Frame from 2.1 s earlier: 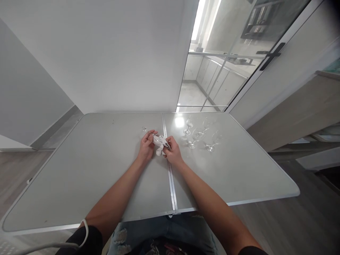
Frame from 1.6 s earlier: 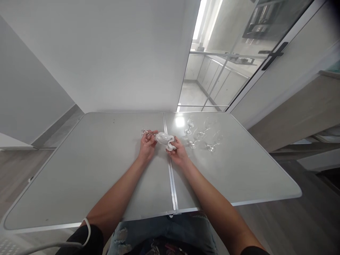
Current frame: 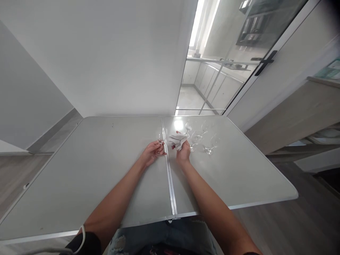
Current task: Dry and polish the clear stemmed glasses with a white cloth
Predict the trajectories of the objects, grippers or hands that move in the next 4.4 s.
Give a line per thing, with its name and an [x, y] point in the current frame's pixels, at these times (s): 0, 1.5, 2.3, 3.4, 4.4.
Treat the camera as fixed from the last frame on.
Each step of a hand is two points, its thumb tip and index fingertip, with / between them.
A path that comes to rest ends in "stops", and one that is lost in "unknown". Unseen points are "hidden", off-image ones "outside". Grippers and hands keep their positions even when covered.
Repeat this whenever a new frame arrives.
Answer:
clear stemmed glass: [161, 140] [162, 142] [167, 146] [169, 149] [171, 149]
white cloth: [178, 140] [172, 143] [172, 146] [174, 149] [178, 149]
left hand: [161, 146]/[163, 146] [161, 143]/[163, 149] [165, 148]/[165, 160] [163, 151]/[159, 162] [171, 157]/[165, 171]
right hand: [181, 138]/[176, 134] [185, 136]/[169, 137] [177, 136]/[170, 138] [178, 137]/[167, 139] [177, 137]/[172, 138]

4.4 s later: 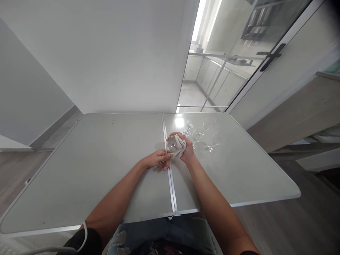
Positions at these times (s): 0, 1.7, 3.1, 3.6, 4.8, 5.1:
clear stemmed glass: [171, 147] [159, 139] [157, 140] [157, 139] [153, 138] [155, 136]
white cloth: [178, 146] hidden [160, 150] [160, 149] [166, 145] [170, 141]
left hand: [171, 155]/[165, 168] [153, 136]/[160, 131] [155, 139]/[157, 132] [154, 138]/[156, 131] [158, 142]/[150, 131] [158, 140]/[149, 130]

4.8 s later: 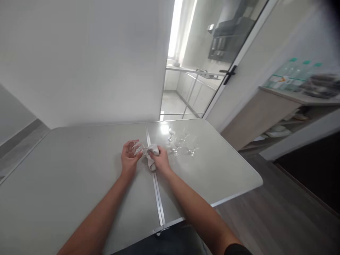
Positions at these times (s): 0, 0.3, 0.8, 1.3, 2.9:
clear stemmed glass: [138, 149] [139, 147] [144, 152] [215, 159] hidden
white cloth: [152, 155] [155, 150] [151, 156] [215, 165] hidden
left hand: [143, 152]/[133, 142] [143, 151]/[133, 141] [148, 159]/[144, 143] [149, 152]/[144, 163] [143, 150]/[147, 159]
right hand: [152, 150]/[153, 149] [157, 154]/[153, 148] [151, 158]/[150, 159] [207, 161]/[206, 164] unknown

